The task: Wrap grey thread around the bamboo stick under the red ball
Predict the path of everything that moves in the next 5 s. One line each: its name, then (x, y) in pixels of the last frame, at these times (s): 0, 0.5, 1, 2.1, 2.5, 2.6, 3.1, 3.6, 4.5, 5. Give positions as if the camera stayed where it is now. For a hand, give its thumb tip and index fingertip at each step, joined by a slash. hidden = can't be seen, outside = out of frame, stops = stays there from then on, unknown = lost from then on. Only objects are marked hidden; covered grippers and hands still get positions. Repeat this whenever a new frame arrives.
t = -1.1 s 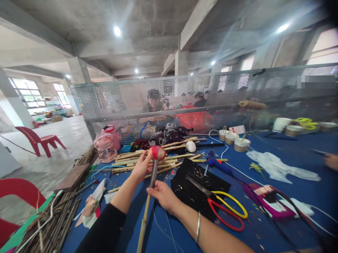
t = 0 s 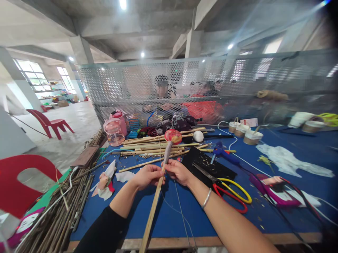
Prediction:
grey thread: (180, 205) (179, 205) (180, 207) (181, 209) (180, 209) (181, 209) (186, 211) (181, 210) stops
left hand: (166, 174)/(163, 176) (166, 175)/(165, 177) (166, 174)/(166, 176) (166, 173)/(164, 175) (167, 172)/(166, 175) (167, 172)/(166, 175) (162, 165)/(159, 169) (165, 169)/(162, 172) (167, 173)/(165, 175) (167, 174)/(164, 175)
right hand: (163, 165)/(163, 166) (163, 165)/(163, 166) (164, 164)/(164, 165) (163, 166)/(163, 167) (164, 165)/(164, 166) (163, 165)/(165, 167) (175, 154)/(180, 158) (163, 164)/(165, 166) stops

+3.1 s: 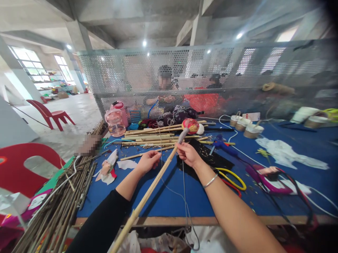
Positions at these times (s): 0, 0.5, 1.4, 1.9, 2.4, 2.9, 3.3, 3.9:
bamboo stick with red ball: (164, 169) (159, 176) stops
left hand: (163, 154)/(160, 158) (166, 158)/(162, 161) (168, 161)/(166, 163) (168, 161)/(165, 163) (168, 163)/(165, 165) (167, 163)/(165, 165) (168, 163)/(164, 165) (167, 160)/(165, 164)
right hand: (175, 144)/(181, 148) (164, 153)/(166, 155) stops

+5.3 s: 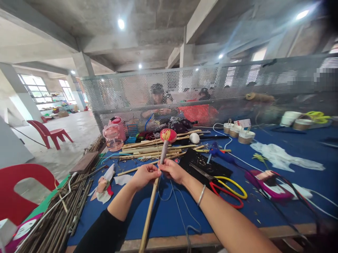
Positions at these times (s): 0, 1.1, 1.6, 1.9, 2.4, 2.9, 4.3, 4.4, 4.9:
left hand: (162, 172)/(157, 174) (164, 175)/(157, 176) (165, 177)/(157, 177) (164, 175)/(162, 179) (163, 176)/(162, 177) (163, 175)/(163, 177) (163, 174)/(160, 176) (163, 173)/(162, 175) (143, 167)/(144, 165)

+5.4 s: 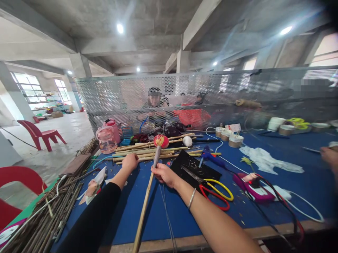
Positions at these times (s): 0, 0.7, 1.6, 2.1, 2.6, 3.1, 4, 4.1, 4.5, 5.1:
bamboo stick with red ball: (149, 186) (149, 189) (148, 199) (150, 198) (147, 195) (147, 195) (145, 193) stops
grey thread: (165, 205) (167, 208) (168, 217) (169, 216) (168, 213) (168, 212) stops
left hand: (138, 161)/(137, 160) (157, 177)/(153, 182) (155, 180)/(156, 182) (156, 178)/(155, 180) (155, 177)/(152, 180) (155, 175)/(153, 178) (154, 176)/(152, 179) (155, 176)/(150, 180) (155, 174)/(154, 177) (155, 172)/(152, 177)

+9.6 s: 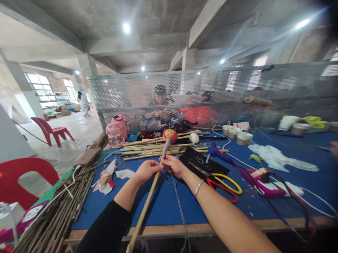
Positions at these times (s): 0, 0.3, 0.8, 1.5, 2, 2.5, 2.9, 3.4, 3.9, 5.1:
grey thread: (178, 200) (179, 201) (178, 200) (178, 200) (178, 200) (178, 201) (178, 202) (179, 203) (177, 199) (181, 210)
left hand: (165, 167)/(160, 170) (166, 167)/(160, 171) (165, 167)/(161, 170) (166, 169)/(159, 173) (166, 169)/(161, 172) (165, 169)/(158, 158) (165, 170)/(158, 156) (149, 152)/(146, 153) unknown
right hand: (160, 160)/(162, 161) (158, 162)/(161, 163) (159, 161)/(162, 163) (159, 161)/(162, 163) (159, 162)/(162, 164) (158, 163)/(162, 163) (159, 162)/(162, 162) (158, 162)/(163, 163) (154, 166)/(158, 164) (146, 179)/(151, 175)

